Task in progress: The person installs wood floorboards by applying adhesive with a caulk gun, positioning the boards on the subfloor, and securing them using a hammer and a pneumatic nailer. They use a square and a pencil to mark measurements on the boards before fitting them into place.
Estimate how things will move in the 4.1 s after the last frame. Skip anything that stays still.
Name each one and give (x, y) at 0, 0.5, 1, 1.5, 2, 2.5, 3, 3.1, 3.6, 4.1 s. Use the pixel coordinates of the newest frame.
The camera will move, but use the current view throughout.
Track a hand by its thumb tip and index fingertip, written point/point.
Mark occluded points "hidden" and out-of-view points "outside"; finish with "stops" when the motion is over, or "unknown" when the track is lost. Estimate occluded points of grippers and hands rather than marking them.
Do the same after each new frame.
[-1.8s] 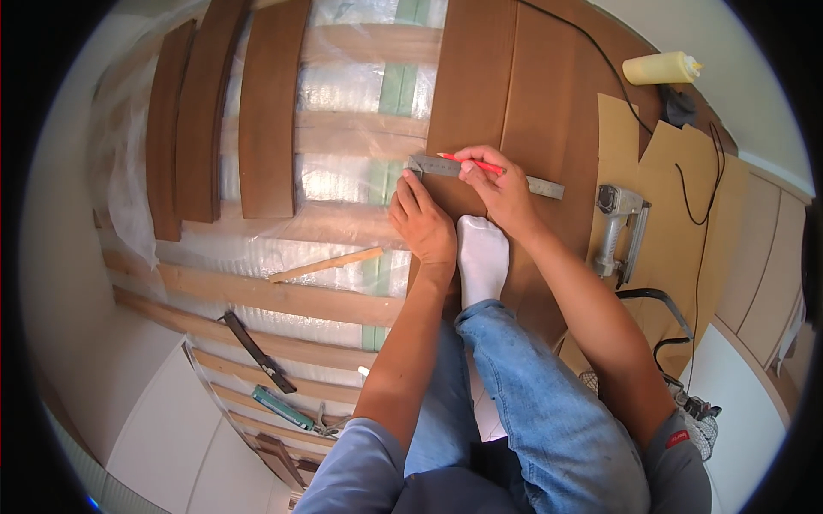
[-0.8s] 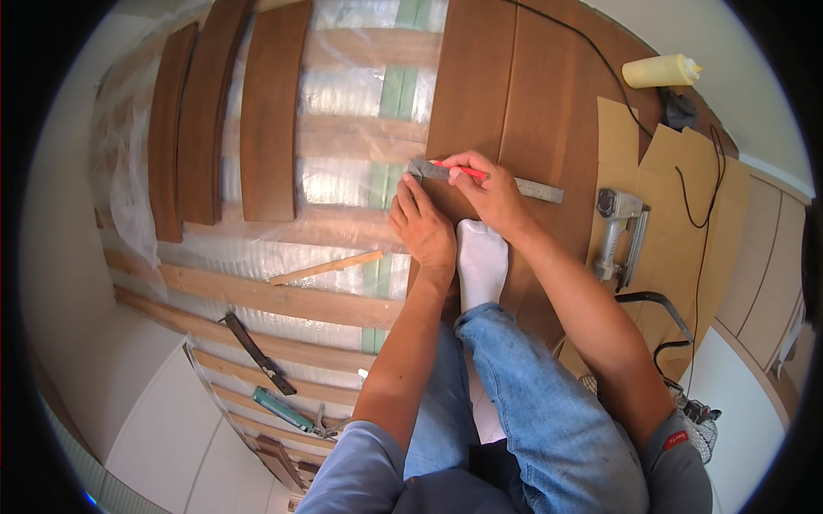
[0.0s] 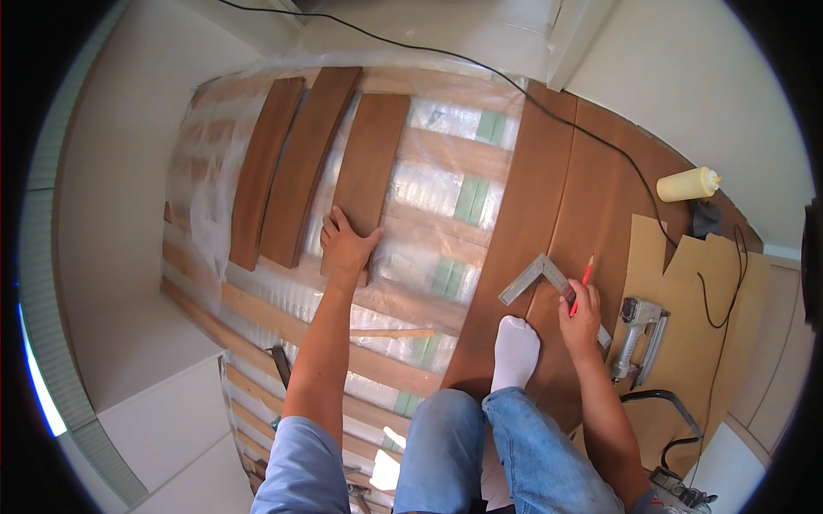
metal try square: (556, 275) (571, 284) (542, 271) stops
red pencil: (583, 283) (599, 283) (512, 258) (516, 228) (560, 204) (540, 176) (533, 177) (529, 181) (517, 187) (518, 191)
short brown floorboard: (368, 177) (398, 202) (437, 275) (472, 191) (484, 168) (484, 160) (485, 161) (485, 161) (485, 155) (489, 151)
left hand: (378, 230)/(335, 207) (359, 291)/(325, 235) (353, 272)/(388, 225) (438, 194)/(440, 187) (453, 165)/(457, 157) (454, 166)/(454, 156) (456, 175)/(450, 157) (458, 176)/(451, 158) (477, 105)/(482, 85) (480, 86)/(484, 68)
right hand: (565, 299)/(573, 280) (573, 301)/(588, 278) (488, 293)/(494, 283) (491, 247)/(505, 229) (542, 226)/(546, 206) (531, 200)/(530, 177) (528, 202)/(526, 178) (526, 204)/(523, 179) (514, 207)/(510, 189) (515, 211)/(511, 192)

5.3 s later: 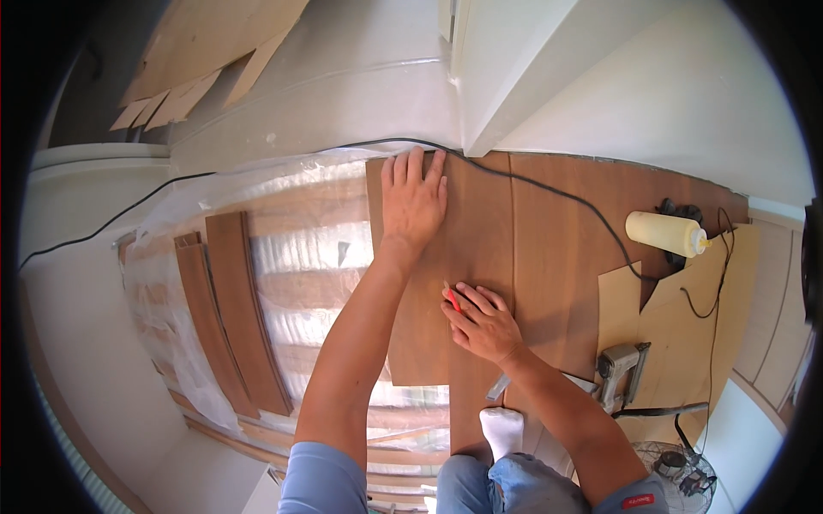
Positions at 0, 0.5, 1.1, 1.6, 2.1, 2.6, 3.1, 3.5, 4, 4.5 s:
metal try square: (502, 384) (502, 384) (533, 361) (420, 391) (426, 370) (423, 376) (424, 378) (422, 376) (424, 374) (414, 374)
red pencil: (453, 299) (458, 283) (568, 341) (434, 361) (501, 350) (493, 396) (488, 398) (482, 396) (476, 394) (444, 392)
short brown floorboard: (418, 276) (410, 295) stops
left hand: (441, 178)/(442, 152) (379, 326)/(372, 313) (402, 386)/(397, 373) (408, 373)/(384, 356) (393, 355)/(375, 344) (395, 363)/(376, 350) (394, 367)/(375, 353) (395, 365)/(376, 352) (400, 366)/(377, 350) (410, 373)/(377, 352)
right hand: (458, 321)/(448, 306) (463, 312)/(454, 300) (549, 370)/(558, 354) (452, 381)/(442, 373) (486, 371)/(482, 353) (492, 396)/(487, 388) (484, 398)/(479, 392) (479, 396)/(474, 391) (474, 396)/(466, 389) (439, 395)/(433, 388)

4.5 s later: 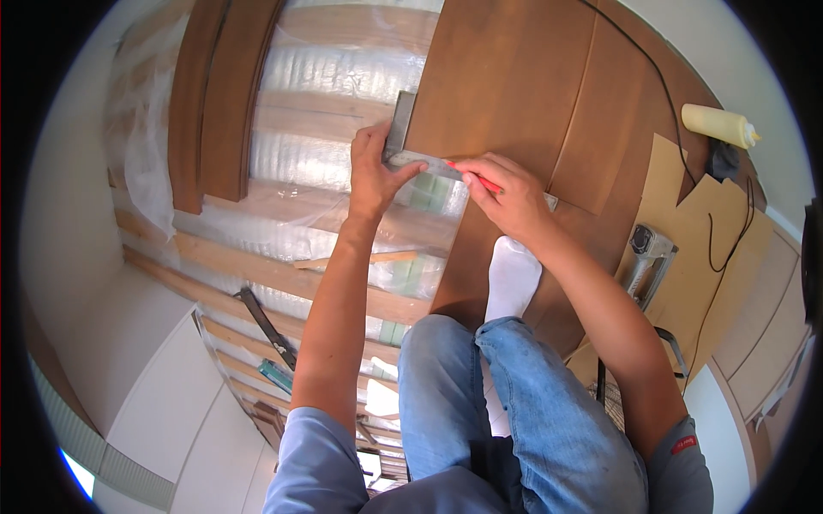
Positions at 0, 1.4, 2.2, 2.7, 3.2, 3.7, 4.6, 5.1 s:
metal try square: (430, 163) (582, 179) (586, 181) (598, 184) stops
red pencil: (475, 177) (620, 205) (614, 206) (605, 238) (578, 275) (578, 273) (661, 415) outside
short brown floorboard: (460, 67) (467, 45) (426, 38) (448, 200) (532, 244) (539, 246) (562, 259) (707, 509)
long brown floorboard: (512, 149) (512, 149) (512, 149) (512, 149) (512, 149) (496, 188) (450, 268) outside
left hand: (422, 166)/(392, 122) (439, 97)/(406, 87) (382, 71)/(379, 87) (409, 249)/(406, 258) (445, 298)/(440, 296) (455, 273)/(435, 262) (362, 335)/(362, 343) outside
right hand: (468, 179)/(461, 168) (593, 224)/(595, 212) (578, 218)/(601, 207) (569, 243)/(597, 226) (560, 257)/(556, 250) (570, 254)/(568, 244) (626, 271)/(601, 251) unknown

